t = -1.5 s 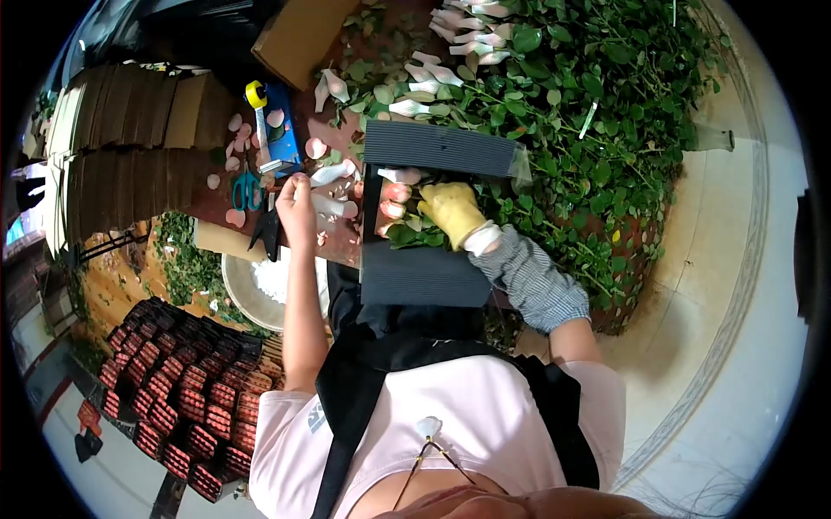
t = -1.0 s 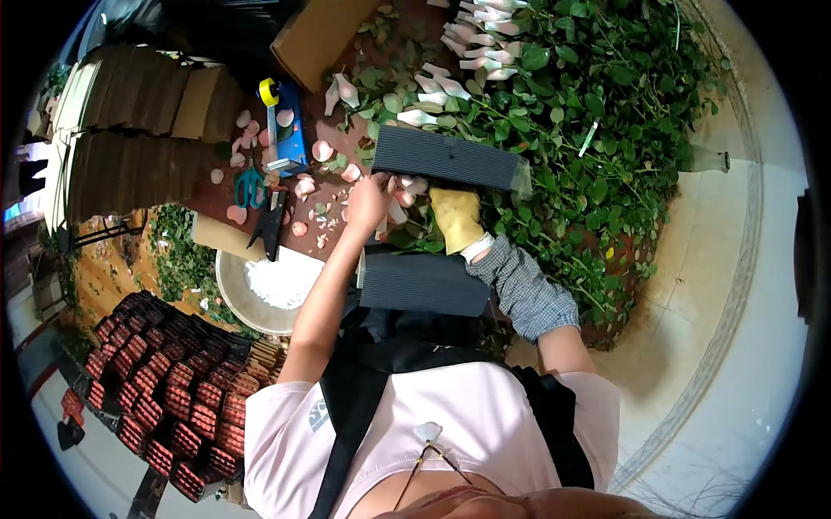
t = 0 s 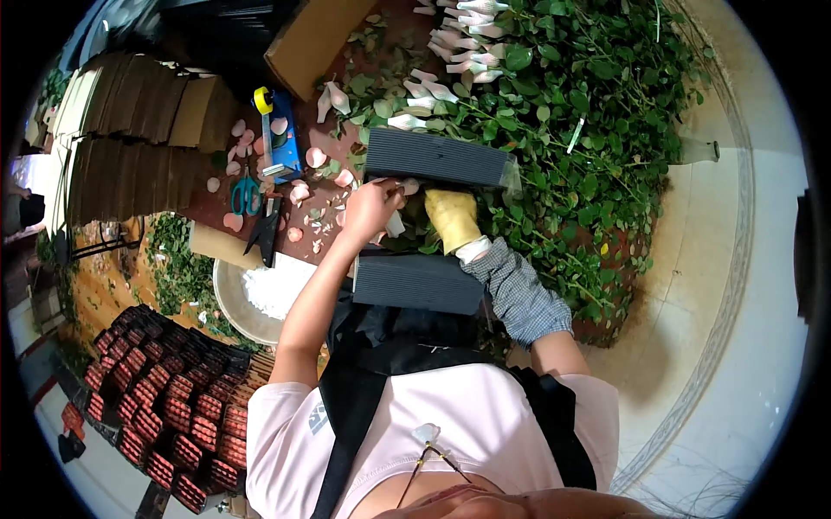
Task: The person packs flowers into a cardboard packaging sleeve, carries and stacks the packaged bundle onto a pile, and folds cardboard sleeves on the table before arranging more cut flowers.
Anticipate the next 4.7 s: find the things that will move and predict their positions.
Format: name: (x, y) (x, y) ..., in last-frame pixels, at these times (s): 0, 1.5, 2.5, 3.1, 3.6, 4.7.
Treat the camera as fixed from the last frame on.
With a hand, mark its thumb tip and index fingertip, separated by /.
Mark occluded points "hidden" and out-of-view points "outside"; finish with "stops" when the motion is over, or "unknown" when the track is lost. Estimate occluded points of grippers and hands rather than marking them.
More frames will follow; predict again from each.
left hand: (401, 192)/(395, 187) (390, 238)/(390, 223) (387, 241)/(390, 224) (377, 210)/(370, 195) (392, 205)/(378, 189) (352, 193)/(358, 201)
right hand: (429, 200)/(432, 200) (396, 239)/(403, 226) (410, 214)/(412, 211) (403, 209)/(412, 207) (398, 203)/(393, 187) (394, 211)/(403, 196)

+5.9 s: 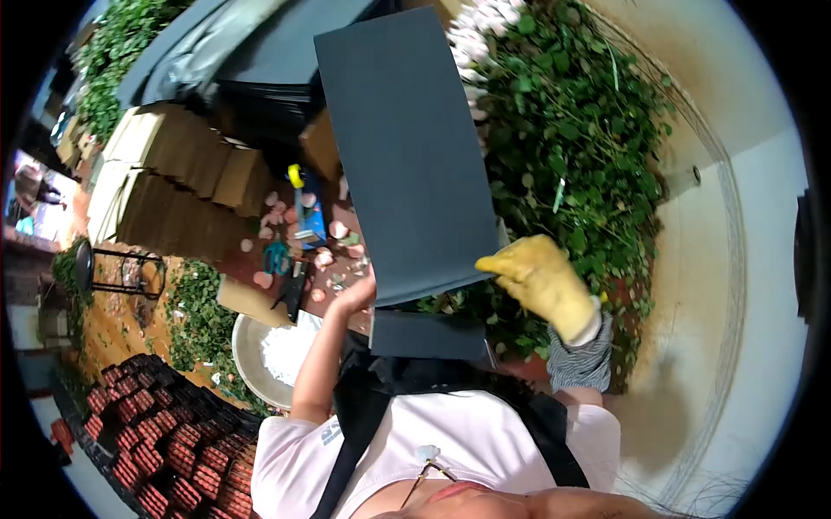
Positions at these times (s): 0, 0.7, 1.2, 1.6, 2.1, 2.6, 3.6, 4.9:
dark grey corrugated packaging sleeve: (422, 214) (435, 249) (430, 254) (432, 246) (432, 257) (428, 263) stops
small brown cardboard piece: (239, 179) (239, 179) (239, 179) (241, 172) (269, 201) (397, 276) (407, 271) (411, 267)
left hand: (365, 284)/(377, 265) (387, 283)/(377, 289) (297, 226)/(293, 226) (243, 195)/(232, 174) (262, 221)/(264, 215) (393, 277)/(377, 282) (413, 293)/(406, 285) (419, 297)/(417, 285)
right hand: (498, 276)/(484, 265) (418, 296)/(407, 258) (418, 286)/(402, 261) (418, 287)/(403, 261) (419, 287)/(407, 261) (432, 274)/(431, 267) (417, 282)/(412, 267) (593, 121)/(592, 109)

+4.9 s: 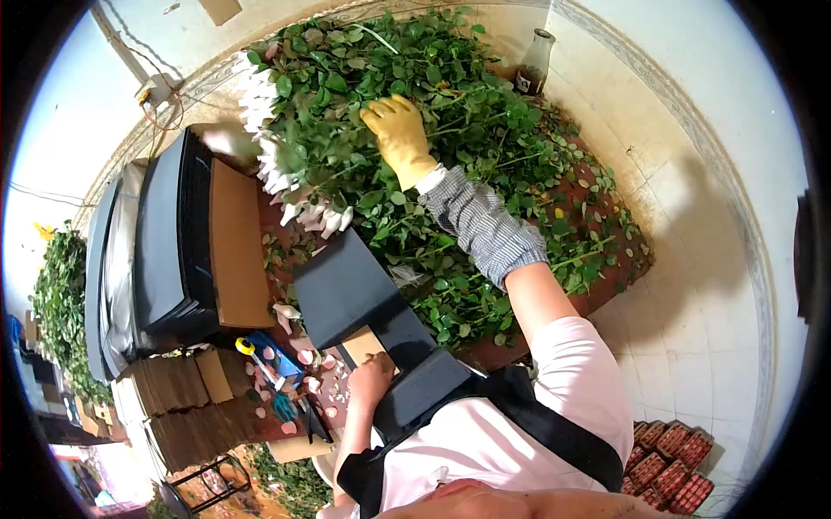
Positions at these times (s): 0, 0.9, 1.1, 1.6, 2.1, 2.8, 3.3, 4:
pink rose with leafy stem: (370, 130) (391, 260) (397, 274) (476, 321) (477, 318) (477, 318) hidden hidden
pink rose with leafy stem: hidden hidden hidden hidden (427, 176) (434, 270) (468, 316) (461, 316)
left hand: (389, 365)/(382, 356) (390, 372)/(370, 347) (384, 367)/(369, 346) (358, 354)/(366, 352) (379, 384)/(379, 366) (385, 375)/(379, 365) (378, 379)/(369, 363) (371, 377)/(376, 354)
right hand: (377, 117)/(365, 111) (400, 258)/(392, 244) (410, 264)/(387, 267) (479, 317)/(471, 317) (425, 196)/(419, 174) (462, 245)/(453, 251) (479, 319)/(471, 309) (467, 189)/(450, 178)

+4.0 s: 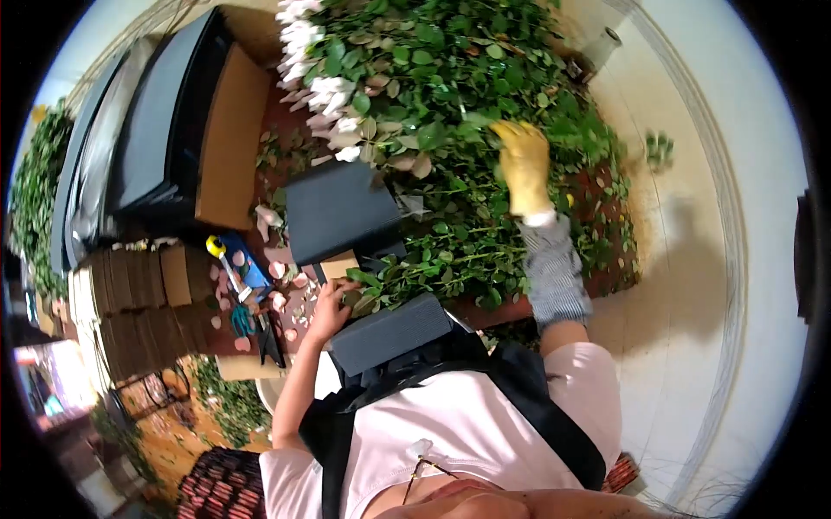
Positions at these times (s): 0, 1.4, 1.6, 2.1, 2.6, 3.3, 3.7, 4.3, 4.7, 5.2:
pink rose with leafy stem: (491, 127) (459, 253) (459, 253) hidden hidden hidden hidden hidden hidden hidden
pink rose with leafy stem: hidden (434, 85) (433, 88) (420, 178) (436, 235) (454, 251) (450, 253) hidden hidden hidden
left hand: (344, 307)/(355, 283) (349, 308)/(351, 287) (346, 307)/(351, 284) (344, 304)/(345, 270) (347, 307)/(341, 276) (346, 304)/(342, 275) (348, 305)/(343, 272) (350, 309)/(341, 279) stops
right hand: (507, 140)/(494, 124) (441, 77)/(437, 55) (431, 97)/(427, 93) (422, 178)/(417, 174) (436, 240)/(428, 236) (459, 250)/(460, 233) (458, 254)/(457, 246) (456, 132)/(456, 123) (459, 155)/(464, 147) (431, 91)/(430, 95)

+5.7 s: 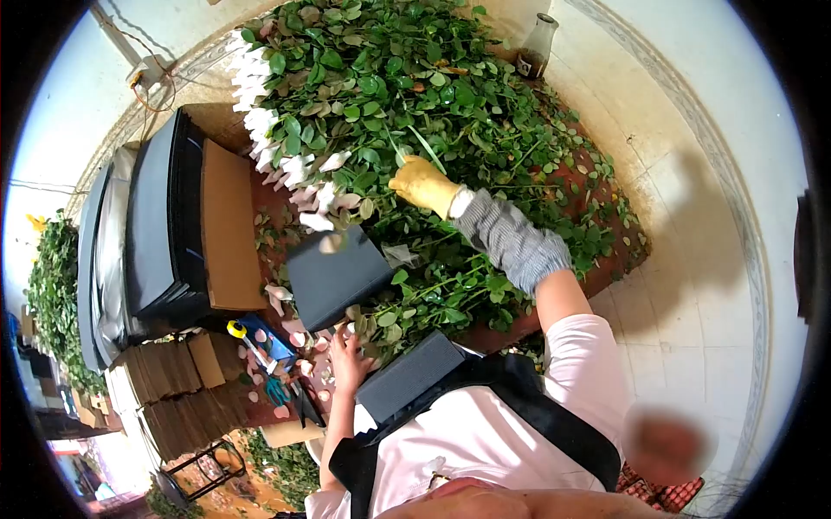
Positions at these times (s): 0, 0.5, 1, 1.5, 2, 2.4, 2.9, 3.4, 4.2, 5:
pink rose with leafy stem: (405, 175) (438, 271) (429, 282) (453, 276) (453, 276) hidden hidden hidden hidden hidden
left hand: (369, 358)/(357, 335) (368, 354)/(356, 329) (369, 355)/(359, 331) (368, 355)/(359, 331) (366, 358)/(349, 335) (348, 359)/(350, 370) (368, 367)/(364, 374) (359, 353)/(350, 361) (337, 345)/(339, 349) (327, 351)/(328, 353)
right hand: (399, 189)/(401, 189) (440, 273)/(432, 275) (418, 290)/(418, 288) (466, 282)/(461, 266) (463, 265)/(460, 250) (360, 367)/(332, 365) (392, 354)/(392, 345) (385, 343)/(385, 334) (371, 328)/(373, 327) (365, 320)/(377, 315)

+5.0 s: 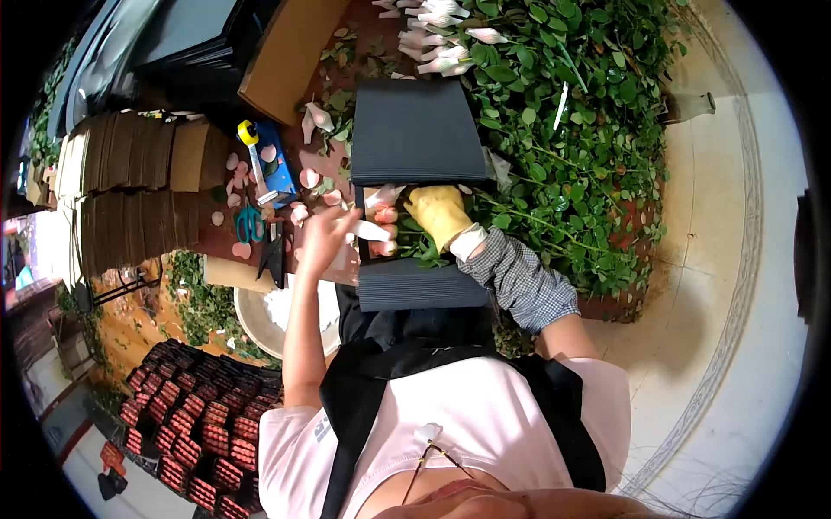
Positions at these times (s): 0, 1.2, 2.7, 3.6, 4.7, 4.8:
dark grey corrugated packaging sleeve: (419, 192) (419, 192) (419, 192) (419, 192) (427, 246) (420, 248)
left hand: (349, 214)/(345, 216) (362, 225)/(362, 213) (387, 252)/(390, 227) (384, 228)/(385, 227) (356, 244)/(358, 233) (307, 229)/(311, 221)
right hand: (406, 203)/(419, 205) (396, 233)/(401, 218) (395, 217)/(398, 207) (394, 209)/(403, 203) (402, 229)/(386, 198) (405, 242)/(386, 206)

